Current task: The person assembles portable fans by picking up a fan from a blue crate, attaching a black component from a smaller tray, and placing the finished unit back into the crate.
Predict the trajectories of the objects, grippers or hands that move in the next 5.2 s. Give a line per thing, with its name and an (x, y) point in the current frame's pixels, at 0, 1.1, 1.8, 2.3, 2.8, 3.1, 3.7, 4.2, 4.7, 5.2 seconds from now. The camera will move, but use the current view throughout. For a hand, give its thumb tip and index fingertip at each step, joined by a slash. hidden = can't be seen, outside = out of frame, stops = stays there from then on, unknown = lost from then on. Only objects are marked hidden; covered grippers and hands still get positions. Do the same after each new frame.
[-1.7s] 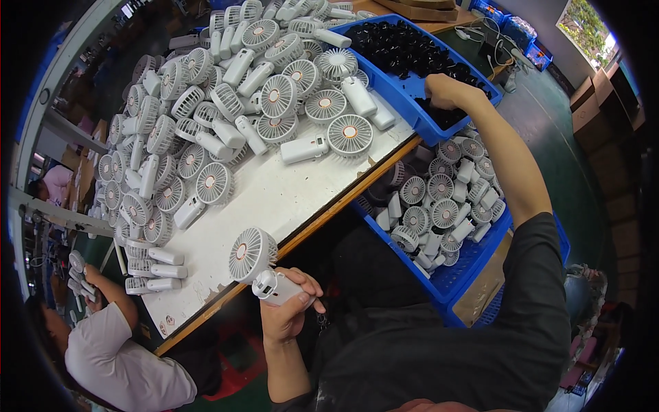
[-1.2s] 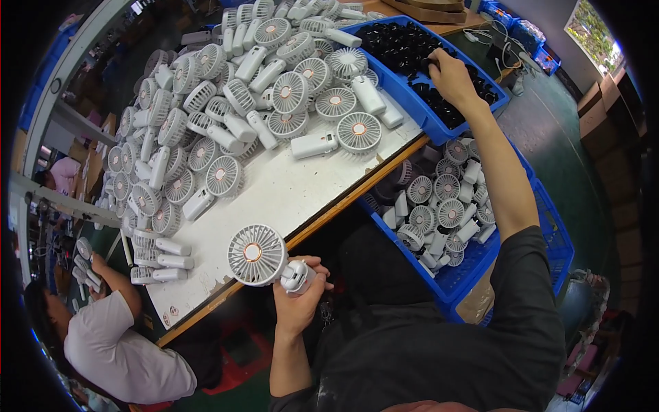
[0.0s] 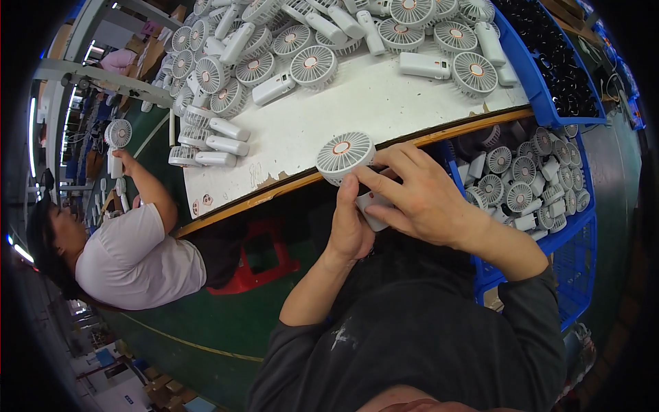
white handheld fan: (356, 175) (512, 257) (511, 255) (501, 251) stops
white handheld fan: hidden (316, 118) (420, 212) (408, 211) (416, 207) (418, 189) (380, 172) (379, 165) (373, 157) (404, 178)
small black plastic clip: hidden hidden hidden hidden hidden hidden (543, 61) (540, 59) (427, 174) (410, 184)
left hand: (343, 175)/(386, 164) (325, 140)/(309, 114) (430, 238)/(415, 203) (417, 237)/(406, 205) (394, 201)/(389, 174) (402, 183)/(445, 187) (413, 216)/(413, 194) (413, 201)/(412, 182) (411, 182)/(404, 163) (415, 205)/(437, 208)
right hand: (380, 206)/(361, 171) (515, 273)/(522, 263) (447, 267)/(449, 246) (489, 248)/(494, 240) (409, 252)/(420, 232) (416, 240)/(428, 220) (545, 64)/(545, 59) (543, 60)/(548, 60) (435, 191)/(442, 179) (426, 199)/(422, 174)

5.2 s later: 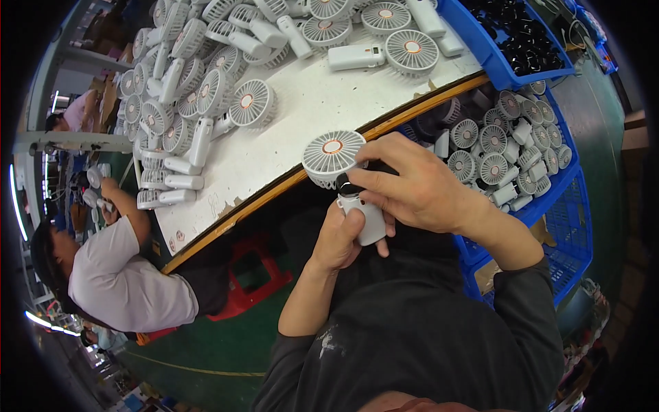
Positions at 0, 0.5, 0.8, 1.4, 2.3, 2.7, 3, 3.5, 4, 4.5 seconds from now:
white handheld fan: (344, 180) (347, 181) (453, 160) (471, 137) hidden hidden hidden hidden hidden hidden
white handheld fan: (209, 110) (209, 110) (209, 110) (204, 113) (364, 160) (322, 173) (313, 181) (304, 181) (347, 187) (440, 156)
small black plastic clip: hidden hidden hidden hidden hidden hidden (491, 5) (362, 197) (350, 196) hidden
left hand: (357, 208)/(390, 203) (365, 196)/(379, 170) (309, 155)/(261, 112) (209, 130)/(182, 114) (374, 201)/(387, 161) (353, 236)/(353, 193) (360, 222)/(354, 196) (357, 199)/(350, 184) (305, 197)/(350, 174) (376, 185)/(328, 123)
right hand: (372, 198)/(357, 174) (372, 228)/(366, 184) (449, 190)/(452, 174) (469, 138)/(473, 122) (422, 143)/(424, 138) (496, 27)/(494, 24) (498, 8)/(496, 1) (374, 206)/(369, 192) (355, 225)/(343, 191) (434, 187)/(442, 166)

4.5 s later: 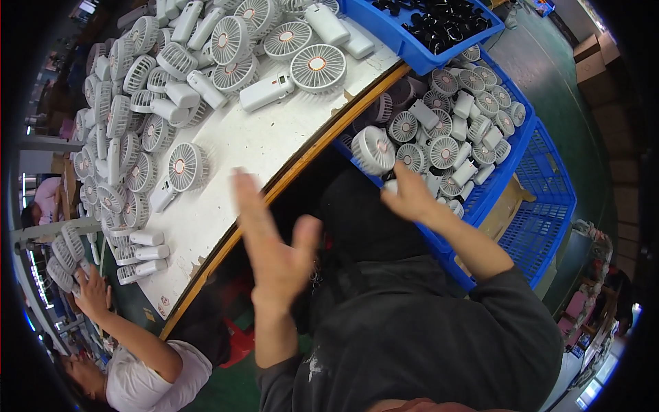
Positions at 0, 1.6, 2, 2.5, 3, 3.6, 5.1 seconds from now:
white handheld fan: hidden (262, 210) (239, 219) (266, 228) (270, 240) (299, 229) hidden
small black plastic clip: hidden hidden (355, 6) (308, 232) (316, 247) (311, 240) hidden
left hand: (311, 220)/(247, 176) (307, 249)/(301, 217) (286, 227)/(280, 202) (304, 238)/(297, 215) (310, 255)/(306, 232) (288, 240)/(309, 214) (132, 182)/(109, 162)
right hand: (383, 193)/(386, 169) (379, 35)/(378, 33) (357, 2)/outside (327, 241)/(309, 222) (336, 253)/(320, 241) (323, 269)/(303, 234) (353, 204)/(347, 189)

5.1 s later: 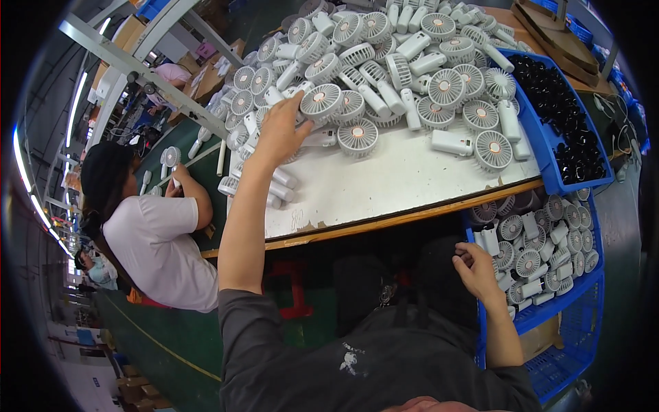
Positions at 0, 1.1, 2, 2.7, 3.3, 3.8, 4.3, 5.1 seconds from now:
white handheld fan: (312, 107) (419, 216) (400, 216) (427, 240) (538, 233) (545, 225) hidden hidden
white handheld fan: (340, 109) (340, 109) (340, 109) (340, 109) (340, 109) (340, 109) (316, 136) (426, 233)
small black plastic clip: hidden hidden (437, 237) (426, 248) hidden hidden hidden hidden
left hand: (310, 125)/(300, 94) (419, 230)/(448, 215) (423, 239)/(421, 225) (397, 241)/(435, 243) (438, 263)/(431, 217) (317, 186)/(301, 162) (315, 154)/(293, 134) (399, 218)/(436, 217)
right hand: (456, 260)/(459, 247) (428, 253)/(437, 236) (431, 249)/(434, 228) (420, 270)/(426, 241) (529, 250)/(537, 242) (532, 230)/(542, 220) (457, 267)/(458, 256) (409, 276)/(427, 259)

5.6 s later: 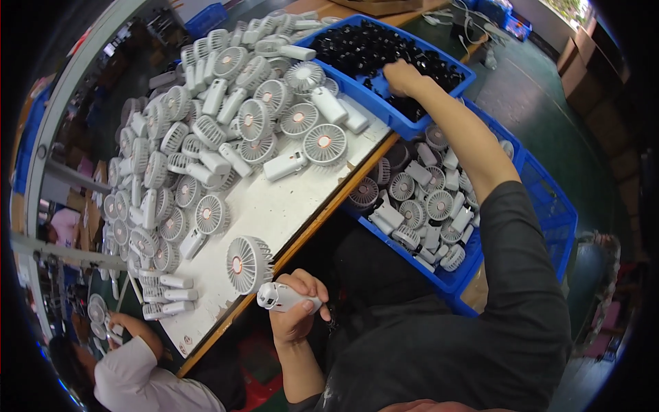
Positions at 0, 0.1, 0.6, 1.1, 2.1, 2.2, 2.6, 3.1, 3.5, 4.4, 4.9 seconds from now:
white handheld fan: (264, 279) (262, 276) (273, 274) (318, 276) (407, 219) (413, 203) (405, 206) stops
white handheld fan: (205, 224) (205, 224) (205, 224) (205, 224) (205, 224) (205, 224) (205, 224) (216, 219) (280, 256) (250, 263) (233, 277)
small black plastic clip: hidden hidden (346, 257) (320, 279) hidden hidden hidden hidden hidden hidden hidden
left hand: (312, 303)/(305, 290) (312, 295)/(305, 283) (324, 282)/(314, 274) (345, 296)/(345, 283) (376, 291)/(339, 251) (355, 285)/(325, 253) (248, 279)/(224, 261) (222, 238)/(203, 228) (311, 263)/(288, 242) (299, 267)/(294, 252) (282, 281)/(279, 267)
right hand: (395, 81)/(394, 77) (385, 74)/(383, 70) (334, 268)/(334, 263) (334, 290)/(328, 274) (406, 247)/(411, 226) (412, 226)/(420, 210) (400, 238)/(401, 225) (369, 269)/(365, 257) (328, 290)/(316, 271) unknown

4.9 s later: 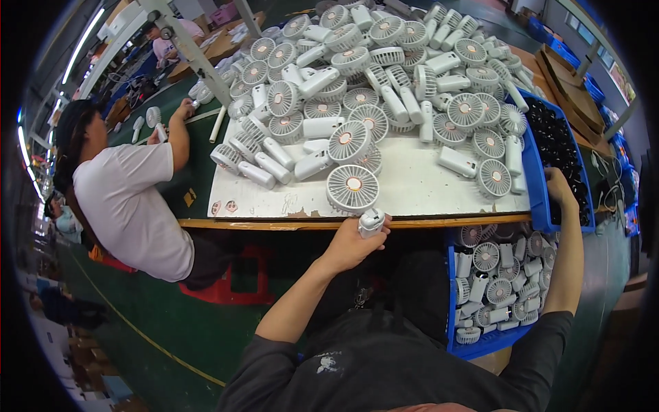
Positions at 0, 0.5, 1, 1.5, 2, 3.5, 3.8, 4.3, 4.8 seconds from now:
white handheld fan: (358, 200) (349, 201) (362, 203) (379, 227) (405, 237) (479, 319) (501, 314) stops
white handheld fan: (338, 150) (338, 150) (338, 150) (338, 150) (338, 150) (346, 166) (427, 264) (438, 244) (417, 225)
small black plastic clip: hidden (545, 167) (548, 168) (422, 248) (410, 240) (470, 320) (489, 318) hidden hidden
left hand: (384, 237)/(390, 225) (379, 233)/(381, 221) (390, 239)/(391, 226) (409, 252)/(406, 233) (400, 253)/(417, 258) (345, 176)/(332, 141) (404, 269)/(396, 226) (416, 244)/(445, 242) (407, 268)/(410, 255)
right hand: (541, 179)/(540, 177) (552, 172)/(546, 163) (555, 170)/(550, 161) (418, 256)/(418, 244) (409, 255)/(405, 231) (468, 331)/(472, 336) (419, 313)/(429, 288) (411, 283)/(425, 273) (540, 183)/(538, 176)

